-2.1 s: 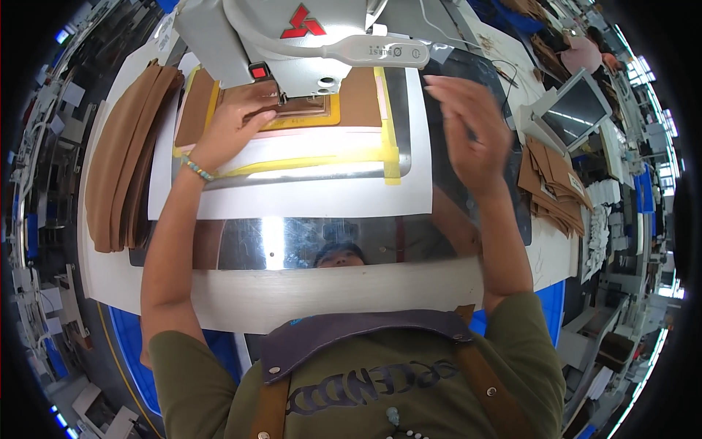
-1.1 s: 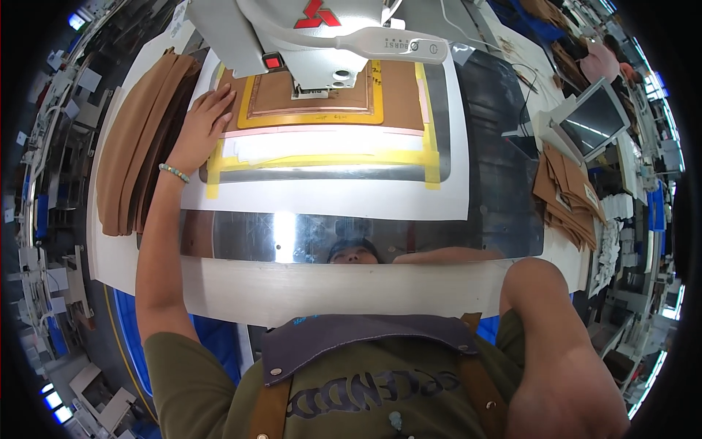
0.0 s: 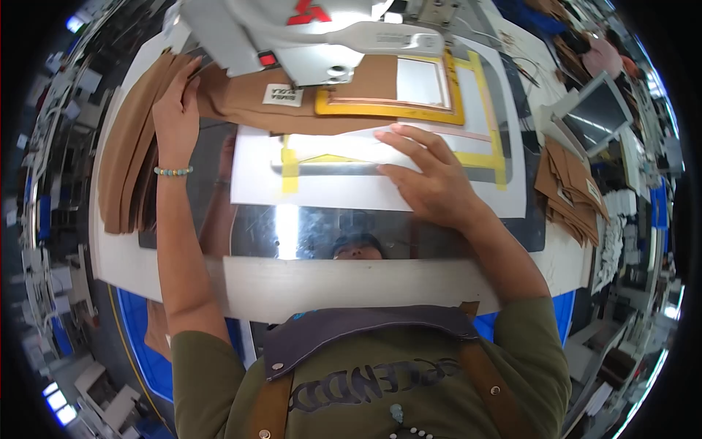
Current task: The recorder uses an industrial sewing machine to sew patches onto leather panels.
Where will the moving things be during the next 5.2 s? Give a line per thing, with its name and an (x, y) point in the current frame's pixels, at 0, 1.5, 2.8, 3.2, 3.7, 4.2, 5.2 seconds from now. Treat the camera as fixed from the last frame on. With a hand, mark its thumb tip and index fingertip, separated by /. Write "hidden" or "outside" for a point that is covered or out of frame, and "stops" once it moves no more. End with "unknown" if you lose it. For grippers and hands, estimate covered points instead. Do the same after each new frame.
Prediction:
brown leather panel with sewn label patch: (287, 101) (167, 323) hidden hidden hidden hidden hidden
left hand: (189, 83)/(192, 67) (136, 316)/(124, 311) (298, 144)/(304, 125) (311, 142)/(307, 109) (323, 147)/(313, 111) (318, 140)/(307, 109) (314, 139)/(308, 110)
right hand: (395, 183)/(386, 175) (403, 161)/(393, 153) (439, 65)/(437, 63) (381, 94)/(377, 94) (369, 94)/(365, 92) (432, 99)/(427, 96) (434, 105)/(430, 99)

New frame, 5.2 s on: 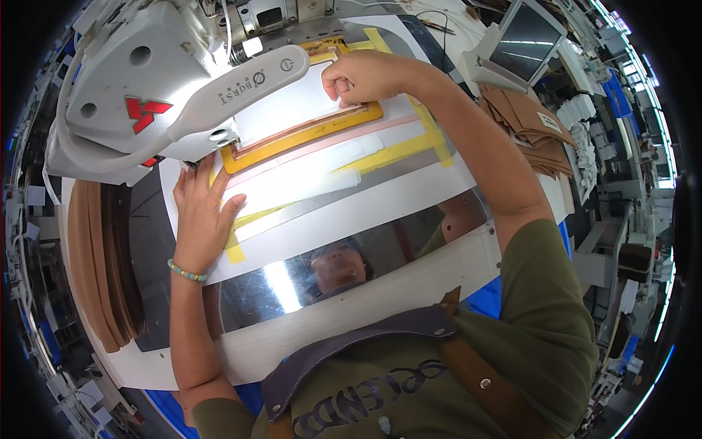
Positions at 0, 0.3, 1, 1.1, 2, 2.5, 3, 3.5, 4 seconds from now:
plain brown leather panel: (88, 266) (88, 266) (88, 266) (88, 266) (82, 268) (82, 245) (105, 250) (150, 229) (160, 217)
right hand: (346, 106)/(340, 101) (348, 103)/(346, 103) (305, 83)/(307, 93) (282, 104)/(283, 114) (352, 87)/(338, 90) (342, 100)/(329, 104) (307, 156)/(292, 159) (245, 203)/(237, 204) (251, 195)/(251, 196)

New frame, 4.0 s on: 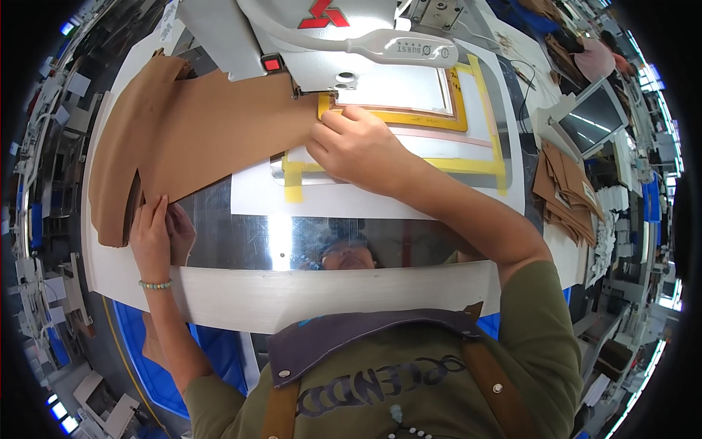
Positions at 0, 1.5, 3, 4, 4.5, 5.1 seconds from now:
plain brown leather panel: (228, 132) (429, 94) (385, 94) (430, 97) (431, 91) (422, 107)
brown patch with white BIMBA Y LOLA label: (578, 184) (578, 184) (578, 184) (578, 184) (577, 183) (388, 84)
left hand: (161, 216)/(162, 197) (282, 151)/(296, 121) (283, 152)/(291, 121) (261, 147)/(275, 118) (264, 157)/(275, 121) (279, 115)/(287, 98)
right hand: (328, 149)/(329, 150) (471, 161)/(482, 138) (476, 159)/(477, 133) (581, 177)/(584, 179) (579, 180)/(583, 184) (391, 72)/(388, 75)

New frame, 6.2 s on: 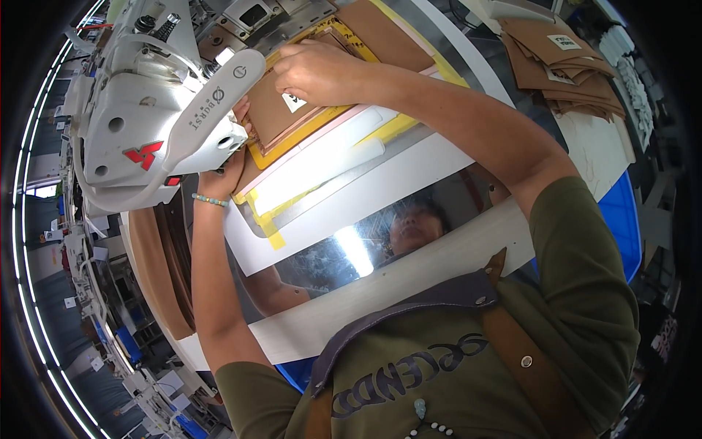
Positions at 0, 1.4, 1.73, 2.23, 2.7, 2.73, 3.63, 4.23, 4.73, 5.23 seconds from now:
brown patch with white BIMBA Y LOLA label: (291, 97) (285, 95) (289, 90) (301, 106) (317, 132) (316, 134) (331, 139) (329, 138) (329, 139) (314, 148)
left hand: (248, 128)/(250, 105) (235, 119)/(231, 93) (244, 129)/(242, 109) (236, 145)/(234, 130) (226, 181)/(232, 167) (227, 186)/(233, 172) (299, 182)/(301, 146) (314, 180)/(306, 146) (315, 174)/(305, 143) (338, 162)/(328, 129)
right hand: (289, 94)/(287, 93) (296, 123)/(271, 134) (284, 129)/(271, 138) (285, 124)/(273, 131) (288, 136)/(273, 141) (287, 138)/(273, 144) (398, 95)/(367, 85) (400, 99)/(370, 89) (395, 98)/(373, 88) (375, 108)/(358, 102)

